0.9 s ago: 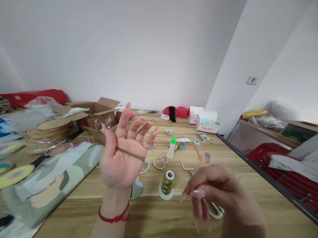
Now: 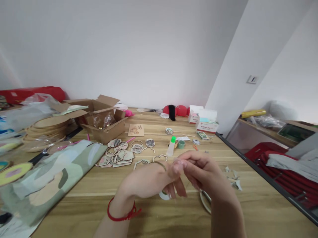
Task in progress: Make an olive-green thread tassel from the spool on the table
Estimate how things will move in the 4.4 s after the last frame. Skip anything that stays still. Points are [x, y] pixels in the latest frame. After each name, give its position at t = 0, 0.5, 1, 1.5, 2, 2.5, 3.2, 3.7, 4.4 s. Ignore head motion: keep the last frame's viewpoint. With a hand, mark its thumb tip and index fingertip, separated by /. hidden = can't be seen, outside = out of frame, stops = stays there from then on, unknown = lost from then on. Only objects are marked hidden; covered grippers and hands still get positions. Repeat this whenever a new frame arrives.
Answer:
olive-green thread bundle: [158, 164] [160, 170] [157, 173] [156, 172] [166, 178] [169, 175] [150, 160] [145, 152] [166, 164]
left hand: [178, 160]/[183, 206] [188, 181]/[179, 198] [181, 174]/[179, 182] [180, 175]/[178, 186] [195, 194]/[179, 219] [194, 200]/[181, 222] [148, 130]/[142, 156] [141, 128]/[139, 150] [171, 140]/[180, 170]
right hand: [178, 161]/[175, 168] [174, 162]/[175, 169] [176, 157]/[179, 166] [177, 155]/[181, 164] [173, 159]/[179, 167] [172, 163]/[177, 169] [166, 167]/[168, 176] [170, 188]/[174, 198] [180, 155]/[180, 163]

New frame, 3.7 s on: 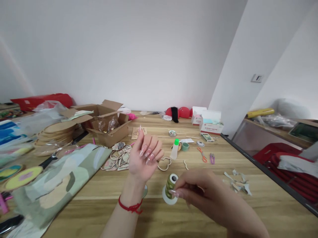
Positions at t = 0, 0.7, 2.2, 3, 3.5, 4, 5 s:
olive-green thread bundle: [148, 155] [169, 167] [158, 154] [152, 152] [172, 167] [161, 160] [172, 175]
left hand: [143, 131]/[142, 153] [174, 143]/[184, 173] [149, 133]/[165, 138] [145, 130]/[156, 133] [169, 140]/[186, 184] [145, 132]/[167, 135] unknown
right hand: [174, 192]/[178, 202] [184, 158]/[184, 166] [165, 160]/[163, 156] [169, 167]/[168, 165] [180, 155]/[180, 160] [166, 157]/[169, 164] [171, 157]/[172, 164]

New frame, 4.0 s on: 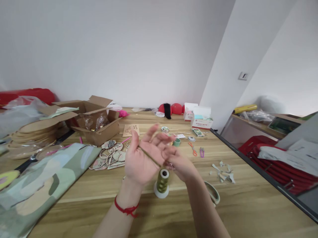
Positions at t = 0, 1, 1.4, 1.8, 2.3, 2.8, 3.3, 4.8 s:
olive-green thread bundle: [150, 157] [161, 171] [137, 147] [149, 154] [140, 147] [165, 172] [146, 153] [138, 145]
right hand: [156, 154]/[159, 160] [161, 153]/[162, 161] [159, 162]/[159, 167] [165, 160]/[167, 168] [179, 160]/[184, 170] [182, 151]/[184, 159] [161, 161]/[162, 169] [157, 164]/[159, 169]

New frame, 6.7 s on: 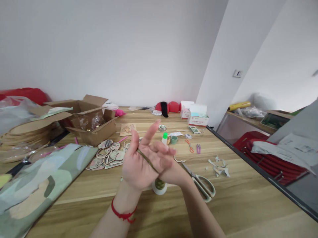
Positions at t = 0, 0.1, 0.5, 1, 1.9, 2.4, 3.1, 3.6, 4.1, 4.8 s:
olive-green thread bundle: [148, 161] [141, 154] [132, 148] [133, 148] [125, 144] [152, 158] [133, 147] [155, 168] [141, 161] [160, 182]
left hand: [135, 130]/[155, 123] [126, 128]/[144, 126] [113, 125]/[135, 119] [115, 126]/[140, 120] [111, 127]/[117, 120] [151, 135]/[168, 174] [113, 127]/[132, 132] [155, 148]/[160, 203] [112, 132]/[154, 127] [162, 165]/[170, 185]

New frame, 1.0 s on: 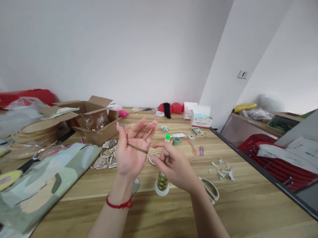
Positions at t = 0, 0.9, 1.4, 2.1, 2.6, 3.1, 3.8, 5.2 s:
olive-green thread bundle: [137, 148] [129, 144] [155, 158] [136, 147] [158, 168] [145, 161] [163, 182] [142, 170]
left hand: [120, 126]/[145, 121] [116, 127]/[122, 121] [154, 135]/[171, 175] [117, 127]/[136, 132] [158, 148]/[162, 203] [117, 131]/[159, 127] [166, 166]/[173, 185] [119, 160]/[187, 191]
right hand: [154, 160]/[152, 151] [176, 155]/[178, 163] [176, 152]/[178, 161] [162, 157]/[162, 166] [165, 153]/[167, 163] [156, 161]/[158, 170] [160, 156]/[163, 164] [152, 166]/[157, 174]

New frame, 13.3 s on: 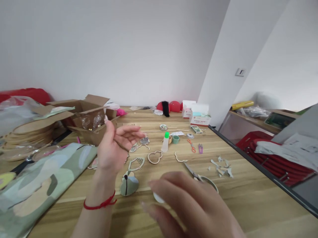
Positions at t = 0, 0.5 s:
olive-green thread bundle: [121, 145] [128, 151]
left hand: [108, 120]/[137, 129] [118, 123]/[149, 135]

